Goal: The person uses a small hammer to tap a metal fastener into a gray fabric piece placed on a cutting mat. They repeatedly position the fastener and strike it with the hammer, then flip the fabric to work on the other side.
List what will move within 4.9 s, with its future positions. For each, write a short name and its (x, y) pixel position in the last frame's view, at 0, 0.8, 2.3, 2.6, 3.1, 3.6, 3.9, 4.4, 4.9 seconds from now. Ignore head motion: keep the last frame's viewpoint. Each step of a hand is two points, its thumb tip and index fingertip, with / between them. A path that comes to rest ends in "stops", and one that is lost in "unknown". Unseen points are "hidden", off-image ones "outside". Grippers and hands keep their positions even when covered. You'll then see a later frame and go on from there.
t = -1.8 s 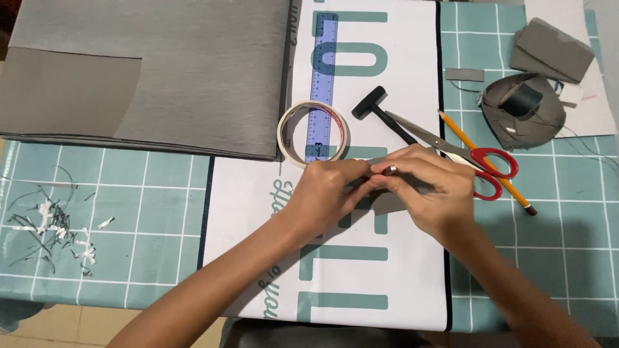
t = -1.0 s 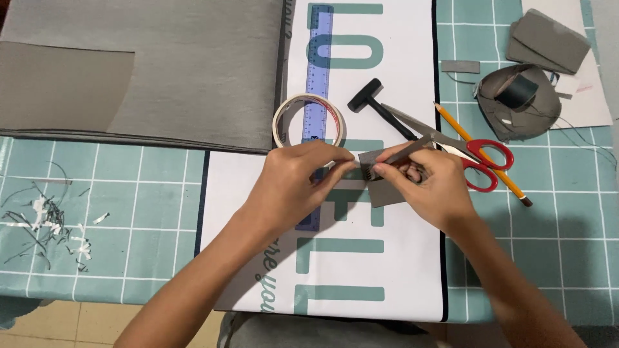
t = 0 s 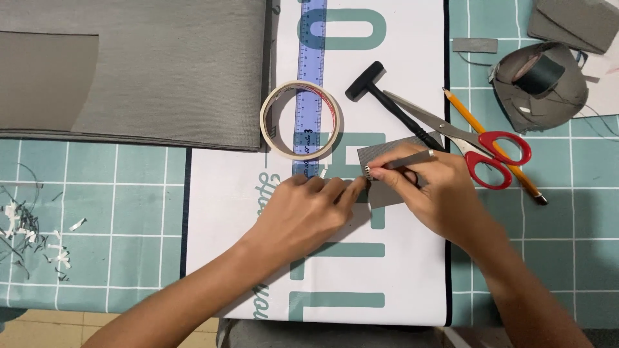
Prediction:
metal pronged stitching chisel: (400, 162) (414, 166) (411, 169) stops
left hand: (340, 196)/(356, 182) (338, 213)/(359, 193) (322, 204)/(358, 189) (323, 204)/(358, 188) (322, 204)/(359, 188) (335, 208)/(355, 209) (325, 207)/(358, 200) (326, 207)/(358, 199) (325, 198)/(360, 176)
right hand: (374, 167)/(370, 170) (386, 170)/(382, 175) (388, 177)/(383, 180) (386, 178)/(382, 182) (380, 177)/(381, 181) (379, 178)/(383, 188) (377, 176)/(385, 185) (378, 178)/(385, 189) (380, 178)/(381, 182)

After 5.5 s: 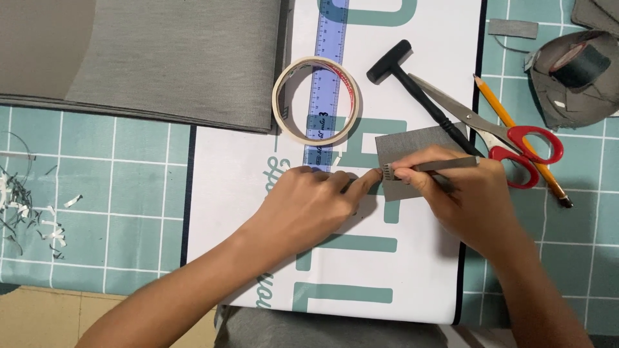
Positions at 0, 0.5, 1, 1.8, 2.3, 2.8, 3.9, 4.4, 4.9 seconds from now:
small black hammer: (421, 96) (421, 96) (421, 96) (459, 82) (518, 190) (486, 183) (529, 181) (493, 181) (468, 181)
metal pronged stitching chisel: (430, 166) (426, 166) (419, 164) (412, 165) (402, 163) (407, 159) (403, 158) (404, 162) (400, 164)
left hand: (333, 184)/(374, 166) (339, 167)/(356, 155) (416, 177)/(422, 156) (410, 179)/(405, 166) (400, 179)/(392, 169) (401, 180)/(394, 170) (396, 173)/(391, 168) (400, 178)/(389, 170) (399, 178)/(391, 172)
right hand: (401, 172)/(401, 176) (396, 172)/(403, 179) (403, 174)/(411, 171) (483, 112)/(486, 106) (560, 240)/(543, 214) (530, 244)/(539, 232) (554, 243)/(555, 254) (562, 258)/(552, 248) (518, 242)/(522, 234)

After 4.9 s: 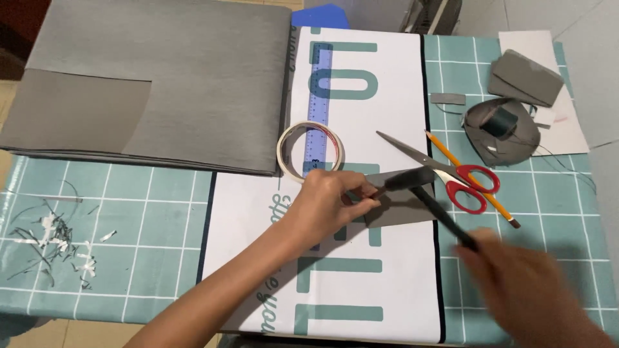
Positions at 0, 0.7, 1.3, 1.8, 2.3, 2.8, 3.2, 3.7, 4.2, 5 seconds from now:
small black hammer: (438, 213) (466, 217) (395, 138) stops
metal pronged stitching chisel: (376, 193) (381, 195) (382, 194) (383, 194) (383, 196) (393, 196) (401, 196) (413, 200) (405, 205) (404, 205)
small gray fabric rectangle: (399, 201) (399, 201) (399, 201) (399, 201) (399, 201) (399, 201) (397, 195) (396, 193) (382, 177) (382, 177)
left hand: (377, 204)/(370, 200) (378, 205)/(370, 200) (375, 204)/(369, 198) (370, 197)/(364, 198) (361, 211)/(360, 198) (346, 210)/(350, 207) (335, 212)/(354, 201) (331, 216)/(357, 200) (330, 228)/(358, 220) (329, 231)/(359, 221)
right hand: (486, 262)/(489, 256) (490, 256)/(491, 260) (386, 202)/(391, 165) (368, 196)/(375, 185) (367, 208)/(370, 192) (371, 206)/(375, 196) (378, 202)/(379, 199) (390, 206)/(387, 200) (381, 210)/(380, 205) (381, 210)/(381, 203)

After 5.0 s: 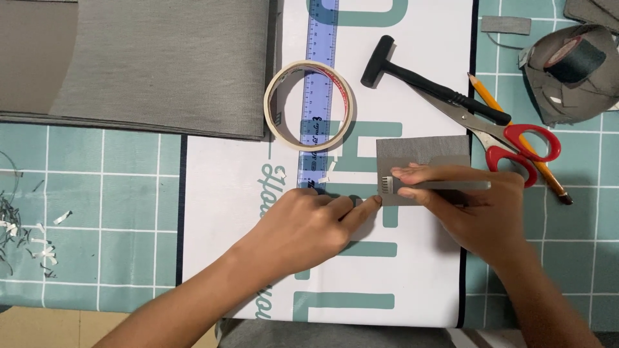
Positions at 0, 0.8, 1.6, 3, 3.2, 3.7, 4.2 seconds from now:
small black hammer: (427, 86) (427, 86) (427, 86) (427, 86) (427, 86) (427, 86) (424, 102)
metal pronged stitching chisel: (436, 185) (435, 185) (428, 183) stops
left hand: (334, 208)/(372, 197) (335, 208)/(371, 197) (338, 207)/(370, 198) (338, 205)/(365, 199) (341, 202)/(366, 195) (424, 200)/(431, 183) (407, 196)/(409, 182)
right hand: (403, 190)/(404, 180) (401, 190)/(403, 177) (400, 187)/(400, 180) (395, 189)/(394, 182) (392, 193)/(395, 178) (408, 193)/(410, 169) (455, 114)/(468, 101)

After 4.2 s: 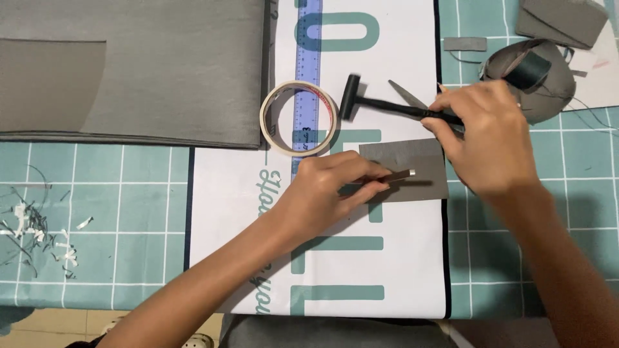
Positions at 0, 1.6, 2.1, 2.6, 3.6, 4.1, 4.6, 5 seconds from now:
small black hammer: (399, 109) outside (463, 204) (453, 188) outside (446, 179) (412, 105) (412, 105)
metal pronged stitching chisel: (398, 176) (385, 171) (382, 174) (381, 170) (384, 172) (375, 177) (378, 175) (373, 179)
left hand: (384, 187)/(384, 173) (377, 185)/(371, 176) (378, 188)/(371, 177) (378, 185)/(370, 176) (379, 187)/(365, 185) (376, 189)/(361, 185) (372, 186)/(363, 184) (373, 180)/(354, 190)
right hand: (426, 119)/(436, 107) (561, 269)/(555, 278) (534, 258)/(530, 238) (515, 243)/(522, 241) (559, 250)/(557, 230) (509, 231)/(506, 213) (410, 158)/(422, 120) (361, 181)/(363, 171)

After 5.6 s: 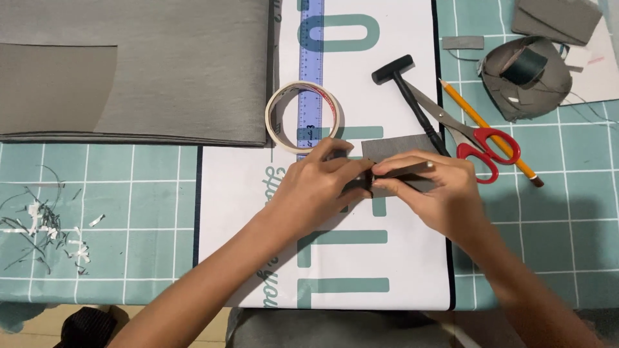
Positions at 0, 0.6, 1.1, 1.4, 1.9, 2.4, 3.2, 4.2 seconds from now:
metal pronged stitching chisel: (403, 170) (411, 171) (422, 176) (414, 181) (413, 182) (413, 182) (408, 181) (405, 180)
left hand: (361, 195)/(365, 170) (354, 197)/(371, 175) (343, 203)/(362, 189) (344, 203)/(358, 194) (355, 196)/(362, 185) (355, 196)/(362, 185) (358, 195)/(362, 186) (357, 201)/(361, 189)
right hand: (376, 177)/(374, 172) (385, 177)/(385, 172) (394, 184)/(395, 175) (387, 186)/(389, 178) (382, 195)/(386, 180) (381, 195)/(385, 182) (378, 196)/(383, 182) (376, 192)/(381, 183)

